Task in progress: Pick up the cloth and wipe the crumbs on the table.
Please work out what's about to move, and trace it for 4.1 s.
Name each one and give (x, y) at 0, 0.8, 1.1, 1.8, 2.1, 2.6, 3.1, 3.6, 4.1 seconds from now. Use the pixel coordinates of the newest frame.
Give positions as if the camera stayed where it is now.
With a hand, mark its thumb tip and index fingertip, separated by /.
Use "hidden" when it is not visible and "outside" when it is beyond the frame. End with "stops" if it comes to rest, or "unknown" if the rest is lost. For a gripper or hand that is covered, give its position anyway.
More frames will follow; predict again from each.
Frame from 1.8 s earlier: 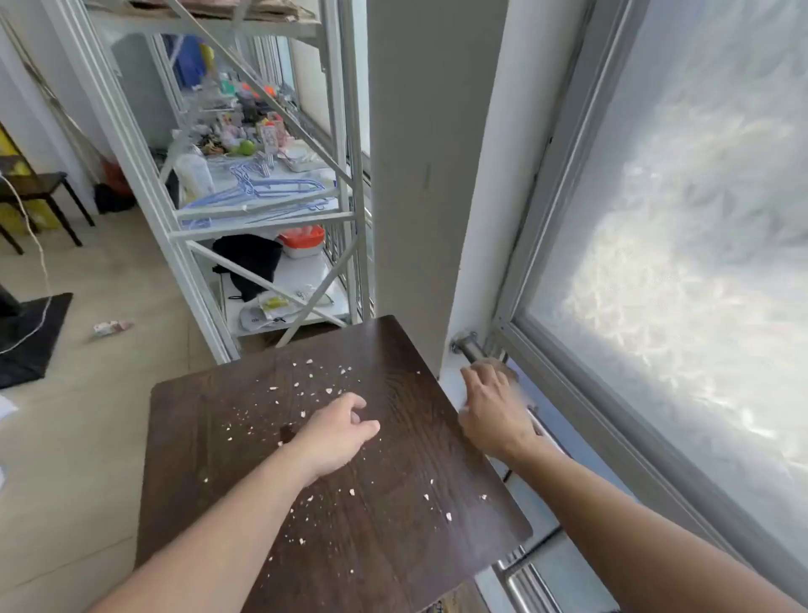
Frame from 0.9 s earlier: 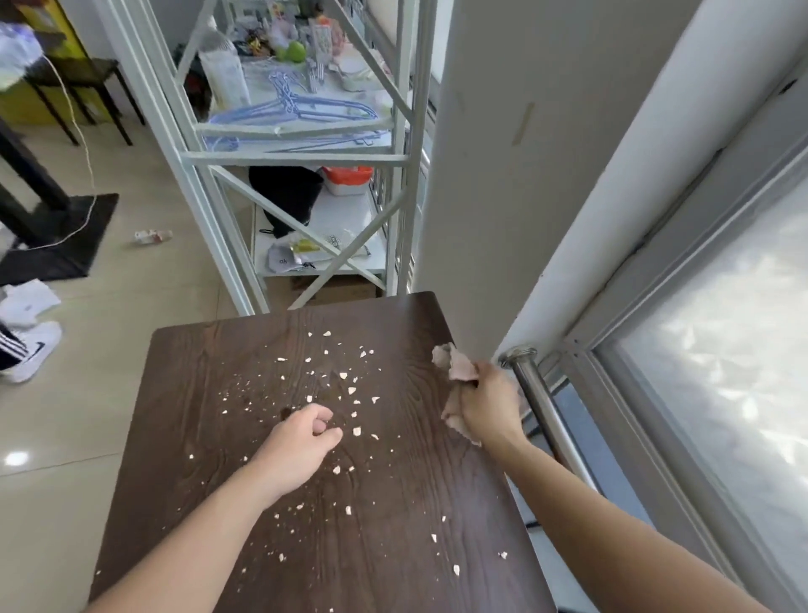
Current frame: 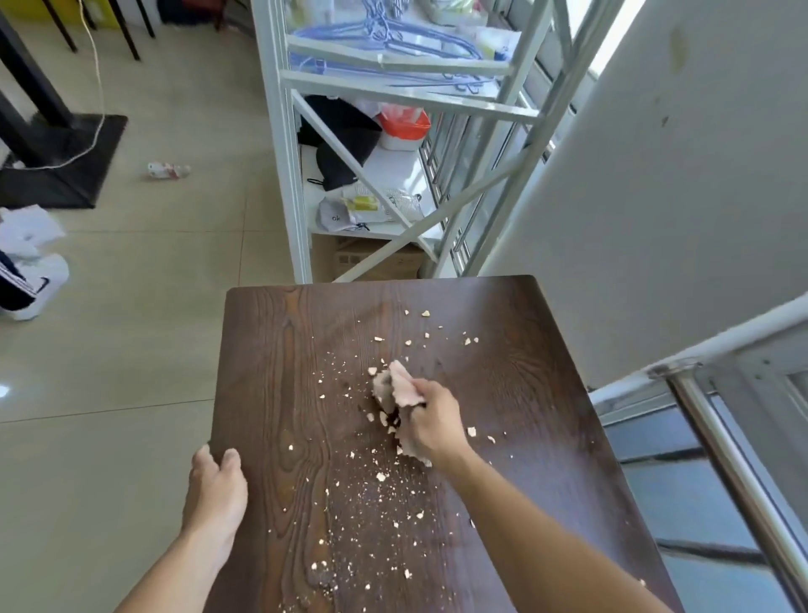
pinkish-beige cleaning cloth: (399, 402) (383, 317) (280, 400) (307, 429) (389, 403) (398, 446) (535, 465) (371, 521) (648, 574)
left hand: (227, 453)/(204, 446) (234, 446)/(201, 446) (231, 444)/(203, 442) (218, 499)/(213, 465) (216, 530)/(225, 497) (216, 536)/(202, 511) (214, 564)/(207, 539) (208, 596)/(196, 570) (194, 594)/(193, 571)
right hand: (415, 405)/(391, 393) (392, 331)/(384, 317) (313, 407)/(287, 393) (329, 444)/(302, 417) (403, 404)/(406, 407) (412, 475)/(395, 436) (542, 478)/(522, 474) (394, 543)/(372, 511) (653, 590)/(638, 561)

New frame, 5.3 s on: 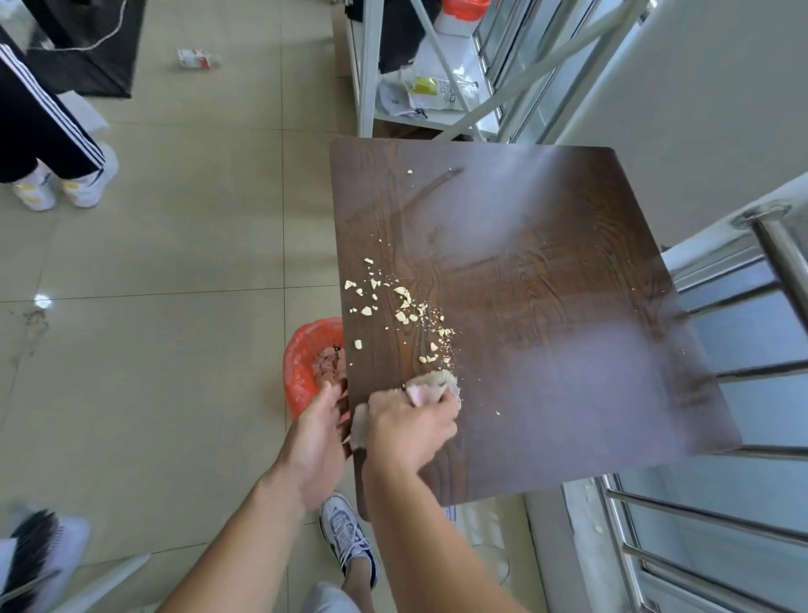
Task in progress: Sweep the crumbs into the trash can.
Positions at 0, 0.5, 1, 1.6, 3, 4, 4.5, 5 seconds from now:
pinkish-beige cleaning cloth: (424, 393) (439, 342) (391, 298) (334, 299) (420, 345) (439, 216) (426, 157) (318, 273)
left hand: (333, 384)/(366, 382) (304, 397)/(336, 386) (318, 392)/(347, 390) (348, 396)/(368, 377) (340, 399)/(361, 387) (342, 348)/(366, 339) (342, 353)/(341, 351) (338, 371)/(361, 361)
right hand: (402, 401)/(442, 393) (419, 352)/(438, 331) (396, 295)/(384, 270) (343, 300)/(325, 281) (442, 349)/(426, 345) (452, 223)/(438, 209) (436, 150)/(428, 165) (330, 268)/(313, 267)

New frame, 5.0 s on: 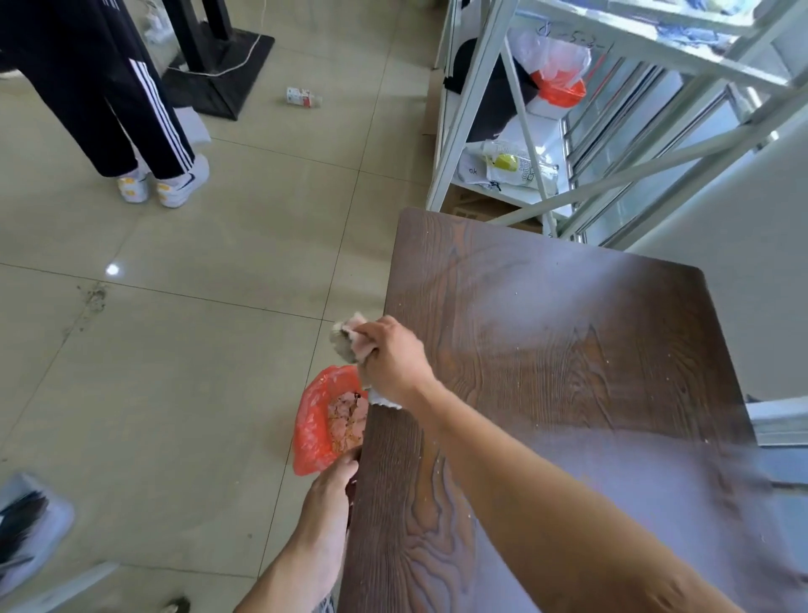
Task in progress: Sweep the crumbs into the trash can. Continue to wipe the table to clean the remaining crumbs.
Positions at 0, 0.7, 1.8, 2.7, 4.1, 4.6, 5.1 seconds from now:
pinkish-beige cleaning cloth: (357, 348) (432, 372) (351, 400) (331, 437) (752, 342) (515, 349) (686, 416)
left hand: (351, 461)/(379, 454) (350, 477)/(383, 472) (334, 500)/(358, 488) (274, 427)/(316, 423) unknown
right hand: (371, 346)/(354, 339) (439, 384)/(429, 368) (368, 403)/(359, 367) (348, 401)/(322, 409) (750, 370)/(740, 351) (552, 378)/(527, 354) (681, 469)/(669, 437)

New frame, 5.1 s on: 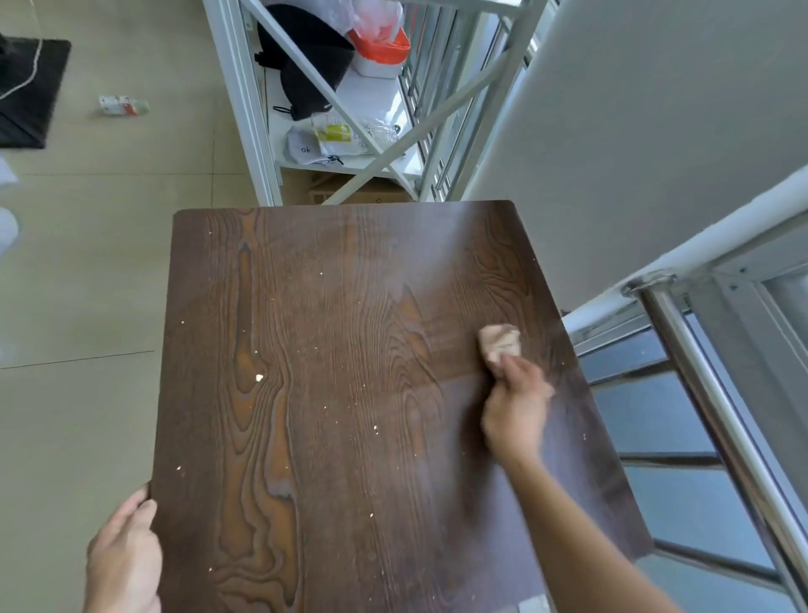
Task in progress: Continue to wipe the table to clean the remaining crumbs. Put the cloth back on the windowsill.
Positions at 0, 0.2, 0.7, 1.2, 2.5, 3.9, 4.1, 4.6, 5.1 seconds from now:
pinkish-beige cleaning cloth: (500, 348) (322, 378) (444, 456) (338, 367) (266, 500) (42, 549) (135, 539) (672, 454) (721, 375)
left hand: (151, 495)/(150, 477) (157, 505)/(165, 481) (157, 532)/(182, 497) (155, 545)/(181, 506) outside/(140, 573) (19, 539)/(75, 506) (96, 543)/(138, 489) (503, 439)/(519, 430) (519, 474)/(536, 470)
right hand: (503, 399)/(492, 371) (338, 427)/(316, 400) (425, 506)/(436, 472) (328, 409)/(334, 382) (240, 550)/(246, 541) (37, 557)/(34, 544) (112, 571)/(126, 535) (693, 445)/(669, 430) (727, 352)/(736, 356)

